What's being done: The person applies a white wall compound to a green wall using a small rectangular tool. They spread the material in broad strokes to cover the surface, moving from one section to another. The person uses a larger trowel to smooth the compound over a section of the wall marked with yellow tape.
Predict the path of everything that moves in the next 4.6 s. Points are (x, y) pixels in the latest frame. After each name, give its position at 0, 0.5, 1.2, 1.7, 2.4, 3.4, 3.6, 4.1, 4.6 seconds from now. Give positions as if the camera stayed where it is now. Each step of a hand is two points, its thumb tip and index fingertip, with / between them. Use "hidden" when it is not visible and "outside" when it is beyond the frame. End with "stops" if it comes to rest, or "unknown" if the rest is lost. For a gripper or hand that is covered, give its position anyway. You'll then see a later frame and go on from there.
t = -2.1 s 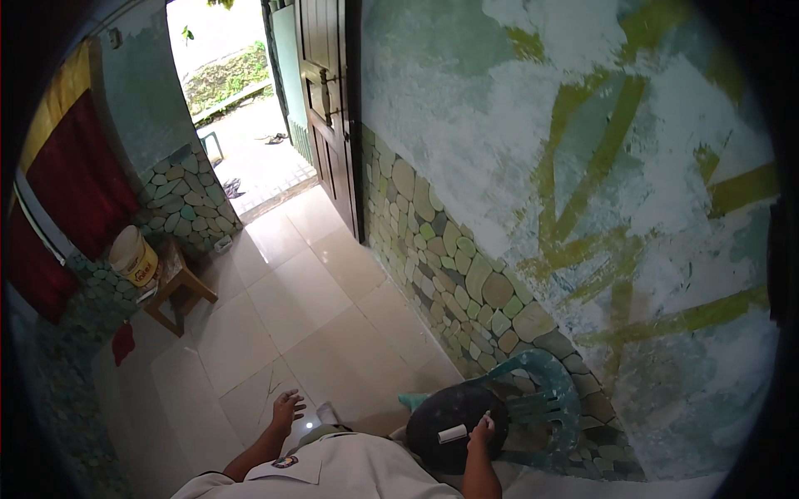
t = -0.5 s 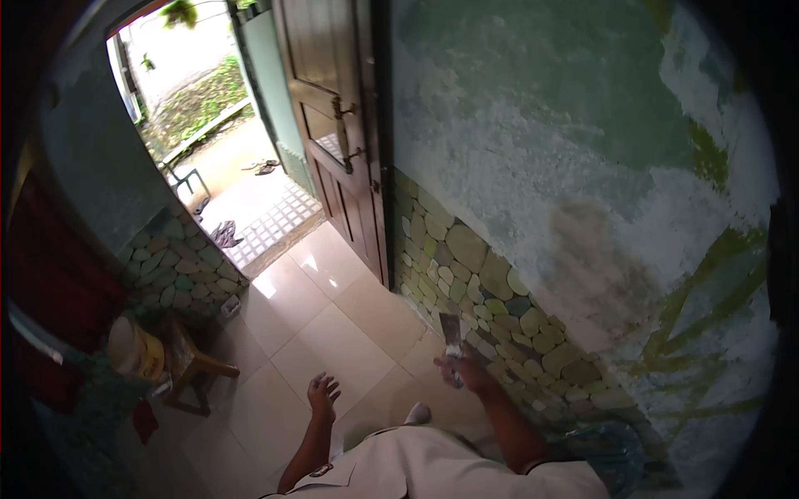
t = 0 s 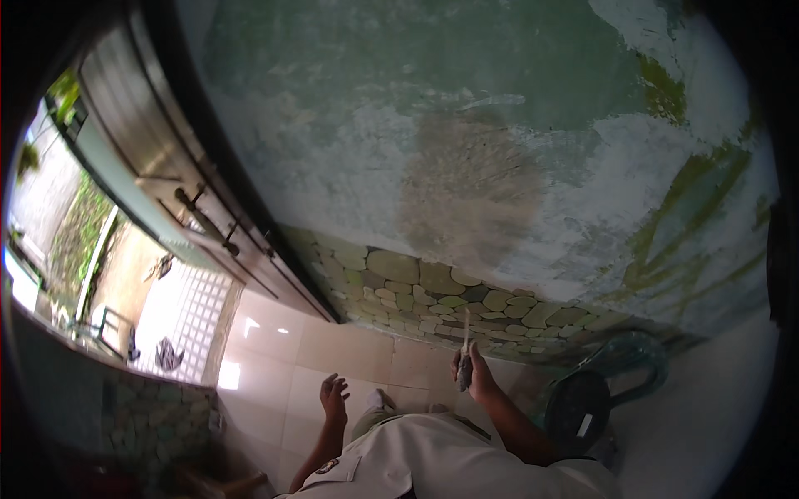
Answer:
metal putty knife: (466, 353) (483, 392) (527, 307) (544, 244) (543, 239) (520, 317) (523, 316) (529, 307) (530, 303)
left hand: (339, 380)/(336, 374) (332, 174)/(292, 152) (545, 160)/(568, 115) (546, 154)/(563, 128) (542, 152)/(560, 133) (541, 145)/(554, 127) (538, 142)/(553, 124) stops
right hand: (471, 345)/(457, 363) (504, 378)/(482, 382) (523, 308)/(517, 314) (539, 245)/(534, 251) (538, 240)/(532, 250) (526, 313)/(514, 320) (527, 311)/(516, 318) (529, 303)/(523, 310) (529, 297)/(522, 305)

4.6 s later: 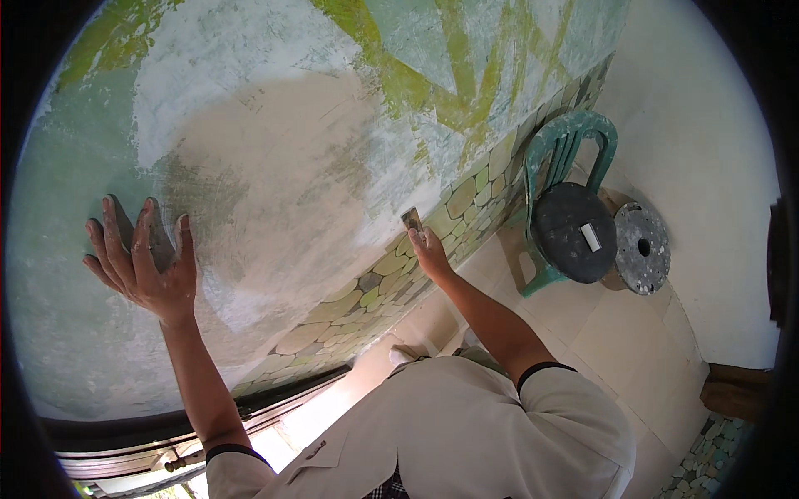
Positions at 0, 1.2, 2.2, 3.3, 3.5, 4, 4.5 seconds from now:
metal putty knife: (417, 231) (392, 242) (388, 251) (360, 242) (368, 247) (367, 250) (359, 261)
right hand: (409, 230)/(415, 239) (384, 244)/(393, 247) (381, 253)/(390, 252) (351, 244)/(364, 245) (359, 251)/(371, 253) (357, 253)/(368, 256) (349, 264)/(364, 268)

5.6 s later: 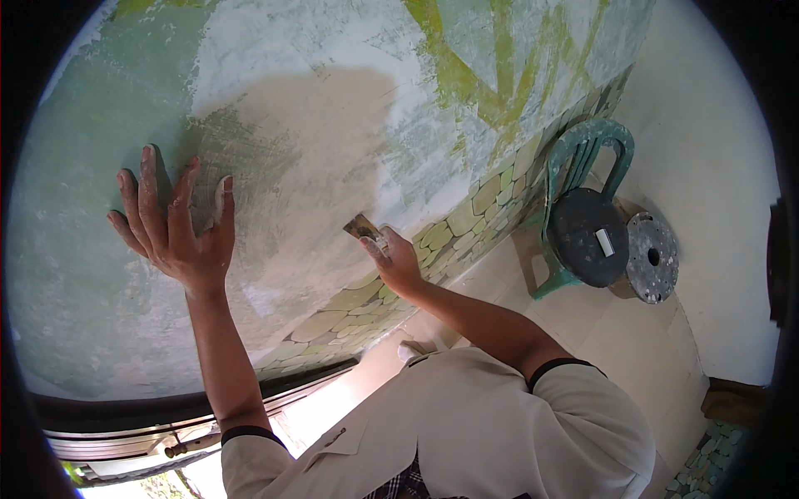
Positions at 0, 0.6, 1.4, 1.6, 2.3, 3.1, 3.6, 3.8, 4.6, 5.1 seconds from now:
metal putty knife: (373, 237) (399, 229) (399, 208) (401, 233) (387, 224) (387, 236) (376, 236) (401, 242) (397, 205) (376, 125)
right hand: (367, 241)/(378, 244) (390, 234)/(394, 240) (390, 214)/(396, 223) (391, 233)/(398, 240) (380, 228)/(388, 234) (380, 240)/(389, 245) (370, 239)/(381, 244) (391, 243)/(400, 251) (388, 209)/(395, 215) (362, 133)/(374, 151)

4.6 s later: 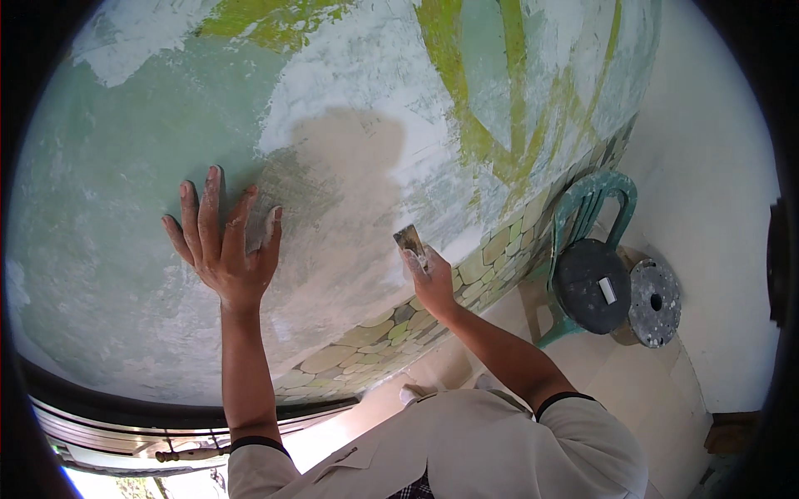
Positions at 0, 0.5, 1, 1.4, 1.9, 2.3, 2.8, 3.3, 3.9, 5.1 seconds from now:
metal putty knife: (416, 251) (406, 177) (403, 106) (292, 66) (217, 24) outside hidden hidden hidden hidden
left hand: (270, 206)/(256, 191) (275, 221)/(262, 204) (170, 369)/(151, 359) (185, 350)/(166, 347) (190, 356)/(182, 354) (197, 359)/(189, 352) (197, 364)/(180, 357) (196, 365)/(183, 359) (197, 368)/(186, 361) (205, 363)/(197, 356)
right hand: (407, 254)/(413, 260) (394, 183)/(402, 200) (388, 110)/(403, 109) (289, 93)/(297, 28) (209, 48)/outside unknown

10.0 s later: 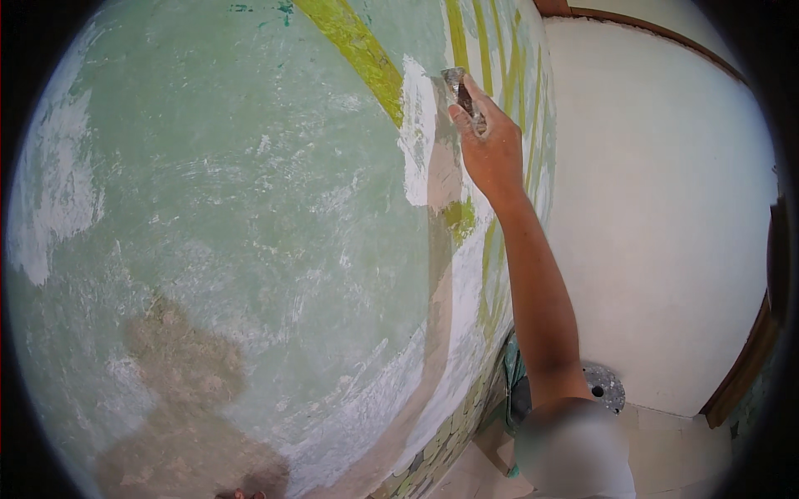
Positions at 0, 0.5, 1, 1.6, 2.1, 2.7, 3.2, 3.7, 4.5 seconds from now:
metal putty knife: (466, 100) (462, 102) (450, 113) (446, 98) (438, 88) (446, 81) (467, 95) (487, 446) (547, 363)
left hand: outside outside outside outside outside outside outside outside (368, 443)/(361, 429)
right hand: (444, 112)/(458, 82) (450, 110)/(461, 82) (443, 119)/(449, 93) (440, 104)/(443, 82) (429, 94)/(436, 74) (432, 85)/(437, 63) (455, 100)/(463, 78) (477, 433)/(479, 431) (543, 358)/(550, 362)

